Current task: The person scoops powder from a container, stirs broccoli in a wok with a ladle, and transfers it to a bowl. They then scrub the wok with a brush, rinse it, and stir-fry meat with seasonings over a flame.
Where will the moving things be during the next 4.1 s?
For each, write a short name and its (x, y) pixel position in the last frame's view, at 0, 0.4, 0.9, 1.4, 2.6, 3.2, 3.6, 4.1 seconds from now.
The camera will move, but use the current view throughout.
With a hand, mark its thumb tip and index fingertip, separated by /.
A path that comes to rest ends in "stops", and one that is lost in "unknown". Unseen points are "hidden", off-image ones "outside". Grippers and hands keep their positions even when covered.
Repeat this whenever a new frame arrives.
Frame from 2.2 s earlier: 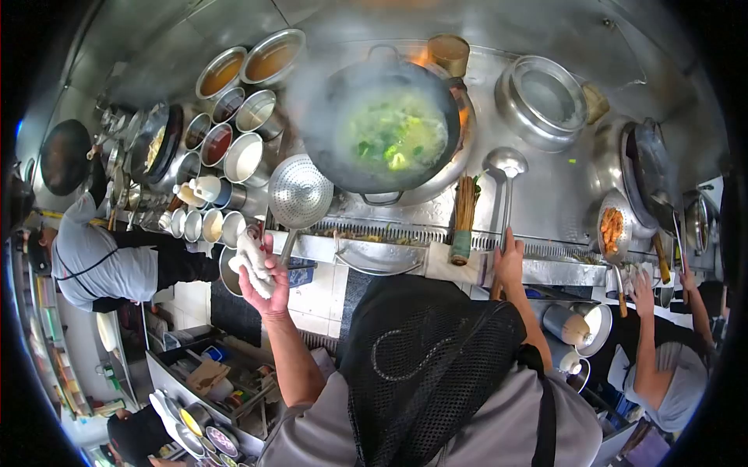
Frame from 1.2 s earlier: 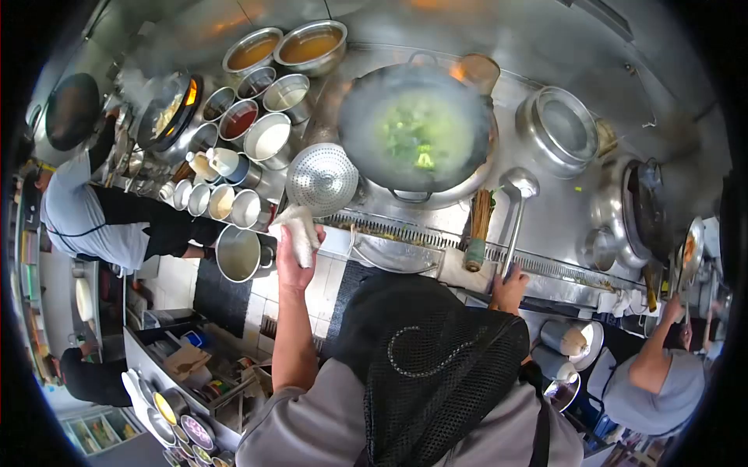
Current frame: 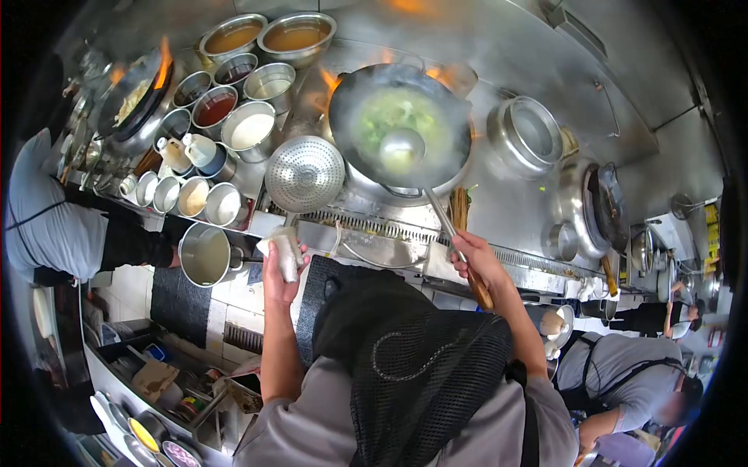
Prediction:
long steel ladle with wooden handle: (436, 204) (483, 201) (524, 209) (456, 167) (508, 195) (426, 159) (483, 184) (500, 224)
white folded cloth: (284, 251) (285, 249) (321, 237) (304, 255) (320, 241) (305, 260) (319, 251) (330, 249)
broccoli florets: (395, 123) (412, 132) (412, 132) (403, 131) (414, 135) (402, 124) (424, 124) (411, 133)
left hand: (269, 240)/(285, 230) (269, 235)/(288, 228) (312, 220)/(323, 219) (297, 241)/(305, 236) (311, 228)/(318, 225) (297, 247)/(304, 242) (312, 236)/(318, 233) (328, 233)/(333, 232)
right hand: (457, 234)/(449, 228) (510, 235)/(488, 225) (531, 266)/(538, 242) (483, 212)/(480, 187) (544, 236)/(539, 209) (449, 191)/(448, 172) (495, 232)/(500, 215) (492, 261)/(503, 248)

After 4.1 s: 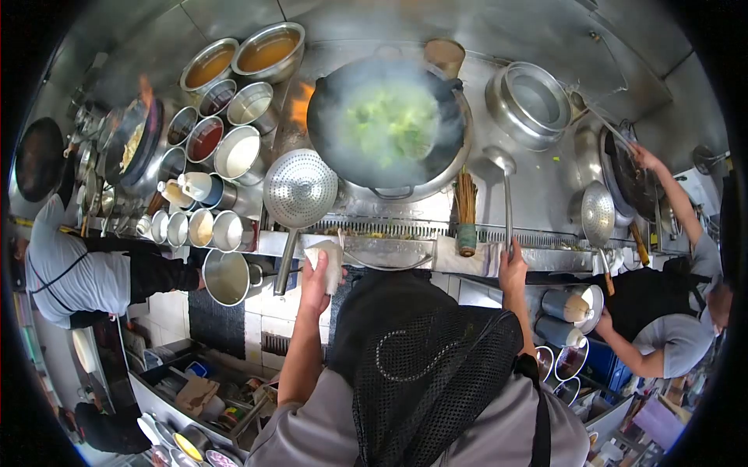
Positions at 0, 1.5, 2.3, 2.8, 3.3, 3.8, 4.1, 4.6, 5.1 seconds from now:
long steel ladle with wooden handle: (508, 208) (494, 213) stops
white folded cloth: (327, 263) (315, 256) (319, 252) (330, 253) (334, 249) (345, 240) (368, 208) (385, 197) (383, 197)
left hand: (321, 248)/(329, 244) (288, 244)/(319, 231) (297, 239)/(323, 227) (311, 237)/(338, 229) (311, 233)/(338, 229) (328, 223)/(345, 223) (347, 191)/(371, 192) (385, 181)/(388, 185) (390, 182)/(389, 182)
right hand: (504, 249)/(514, 234) (482, 257)/(499, 237) stops

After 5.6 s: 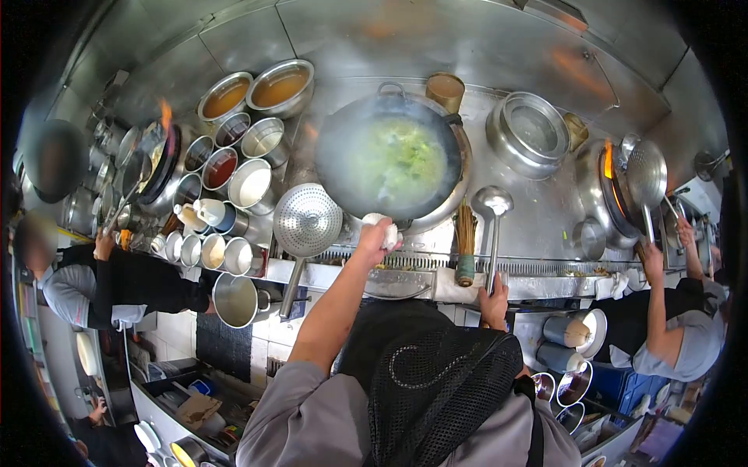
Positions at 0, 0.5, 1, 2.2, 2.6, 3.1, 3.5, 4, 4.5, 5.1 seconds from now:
long steel ladle with wooden handle: (494, 242) (493, 243) (493, 243) (503, 244) (498, 186) (424, 124) (402, 131) (366, 120) (270, 67) (421, 119)
white folded cloth: (385, 230) (385, 231) (384, 228) (382, 233) (371, 240) (351, 269) (341, 284) (335, 286) (325, 285) (385, 239)
black two-handled wok: (388, 158) (389, 158) (386, 160) (389, 159) (393, 160) (384, 187) (372, 193) (358, 186) (335, 157) (391, 157)
broccoli florets: (401, 159) (401, 159) (401, 159) (395, 161) (396, 159) (378, 186) (338, 205) (315, 212) (304, 225) (304, 225)
left hand: (389, 216)/(389, 217) (389, 214)/(389, 216) (393, 211)/(390, 213) (386, 218)/(386, 216) (375, 226)/(377, 222) (355, 255)/(355, 256) (343, 270)/(348, 266) (335, 271)/(343, 271) (328, 260)/(344, 259) (386, 221)/(391, 220)
right hand: (482, 287)/(499, 270) (483, 286)/(499, 269) (481, 286)/(497, 270) (492, 285)/(503, 274) (496, 240)/(511, 215) (439, 146)/(438, 121) (432, 157)/(429, 131) (397, 140)/(388, 112) (316, 56)/(291, 40) (440, 151)/(442, 125)

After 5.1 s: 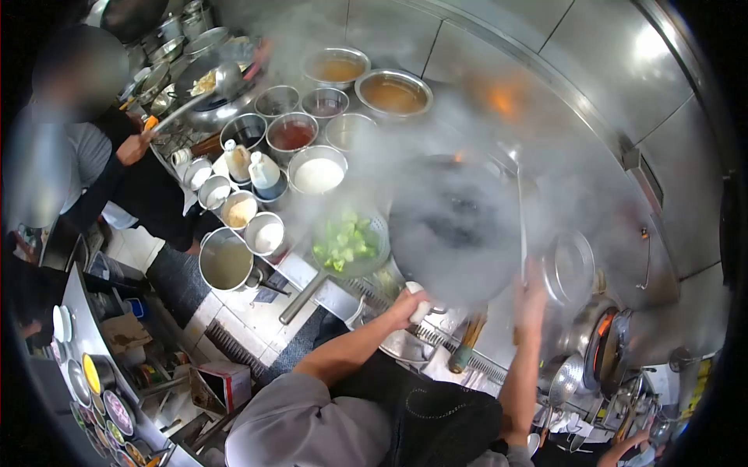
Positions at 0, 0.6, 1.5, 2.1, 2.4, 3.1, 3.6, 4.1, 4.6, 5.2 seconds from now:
long steel ladle with wooden handle: (522, 233) (403, 118) (472, 247) (366, 166) (358, 166) (356, 160) (370, 159) (402, 175) (493, 278) (472, 266)
white folded cloth: (418, 302) (372, 295) (352, 305) stops
left hand: (430, 290)/(433, 289) (376, 289)/(366, 271) (354, 309)/(348, 293) (337, 310)/(333, 284) (329, 299)/(328, 274) (317, 304)/(317, 280) unknown
right hand: (521, 269)/(535, 250) (408, 126)/(414, 118) (461, 302)/(473, 284) (364, 191)/(378, 180) (354, 187)/(371, 176) (358, 167)/(359, 178) (370, 172)/(370, 177) (415, 198)/(409, 194) (488, 312)/(499, 296) (462, 333)/(477, 313)

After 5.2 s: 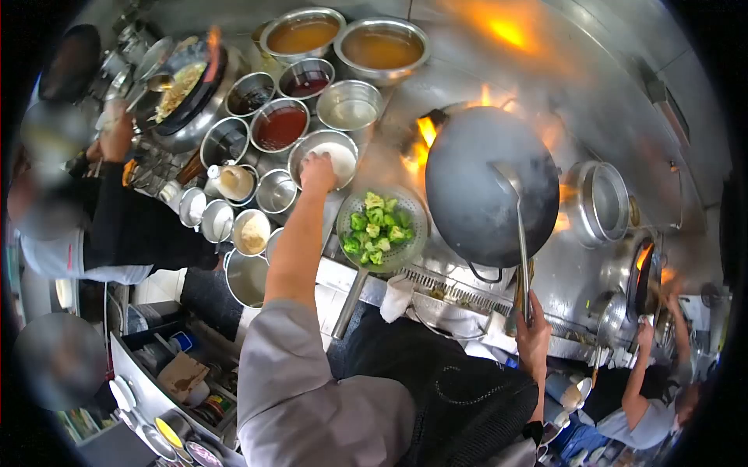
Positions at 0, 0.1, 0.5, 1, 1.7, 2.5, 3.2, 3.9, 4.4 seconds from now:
long steel ladle with wooden handle: (521, 239) (514, 238) (482, 232) (469, 238) (466, 246) (519, 269) (527, 244) (535, 258) (536, 251)
perforated steel strainer with handle: (381, 228) (381, 228) (381, 228) (381, 228) (381, 228) (381, 228) (377, 227) (434, 202) (422, 160)
broccoli florets: (376, 229) (376, 229) (376, 229) (376, 229) (376, 229) (376, 229) (374, 229) (426, 204) (497, 207)
left hand: (333, 175)/(324, 153) (335, 177)/(323, 153) (336, 174)/(327, 153) (335, 161)/(329, 153) (407, 152)/(402, 150) (332, 169)/(332, 162) (365, 302)/(357, 304) (438, 308)/(425, 301) (414, 275)/(401, 257)
right hand: (521, 314)/(533, 291) (511, 310)/(525, 286) (494, 310)/(501, 281) (485, 303)/(485, 271) (490, 293)/(476, 263) (509, 310)/(524, 288) (529, 279)/(528, 261) (535, 283)/(540, 261) (538, 265)/(544, 242)

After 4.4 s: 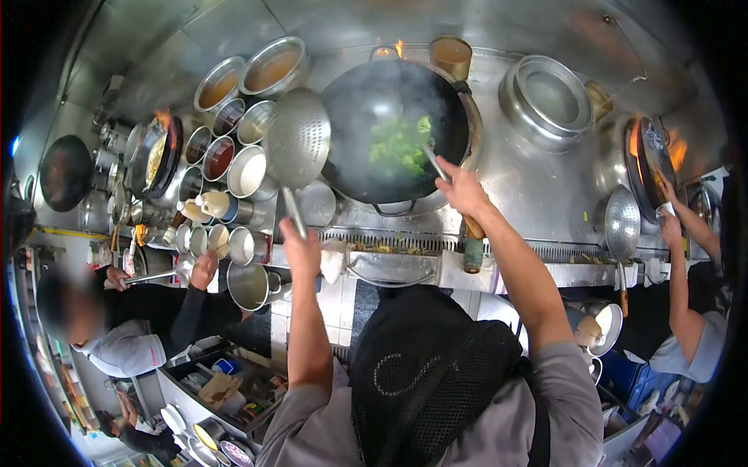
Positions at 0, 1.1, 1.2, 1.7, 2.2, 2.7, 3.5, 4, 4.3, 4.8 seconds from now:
long steel ladle with wooden handle: (437, 167) (399, 172) (401, 187) (416, 183) (453, 241) (465, 255) (445, 181) (461, 184) (330, 79) (293, 75)
white folded cloth: (332, 260) (338, 256) (332, 248) (393, 215) (378, 274) (389, 296) (396, 268) (392, 219) stops
black two-handled wok: (390, 132) (390, 132) (390, 132) (388, 131) (385, 185) (391, 200) (390, 163) (390, 135) stops
perforated steel strainer with handle: (298, 138) (295, 201) stops
broccoli florets: (400, 146) (356, 129) (351, 128) (352, 113) (382, 169) (386, 163) (377, 118) (368, 136) (349, 135) (349, 135)
left hand: (309, 228)/(291, 216) (345, 252)/(336, 238) (339, 242)/(337, 231) (389, 193)/(399, 196) (380, 243)/(386, 239) (388, 268)/(393, 265) (400, 245)/(400, 240) (398, 206)/(395, 202) (399, 203)/(396, 203) (398, 200)/(401, 200)
right hand: (445, 179)/(445, 155) (432, 216)/(426, 187) (437, 231)/(430, 200) (431, 209)/(429, 182) (509, 296)/(501, 264) (527, 292)/(512, 263) (485, 226)/(478, 198) (482, 237)/(485, 210) (354, 114)/(352, 91) (323, 100)/(318, 78)

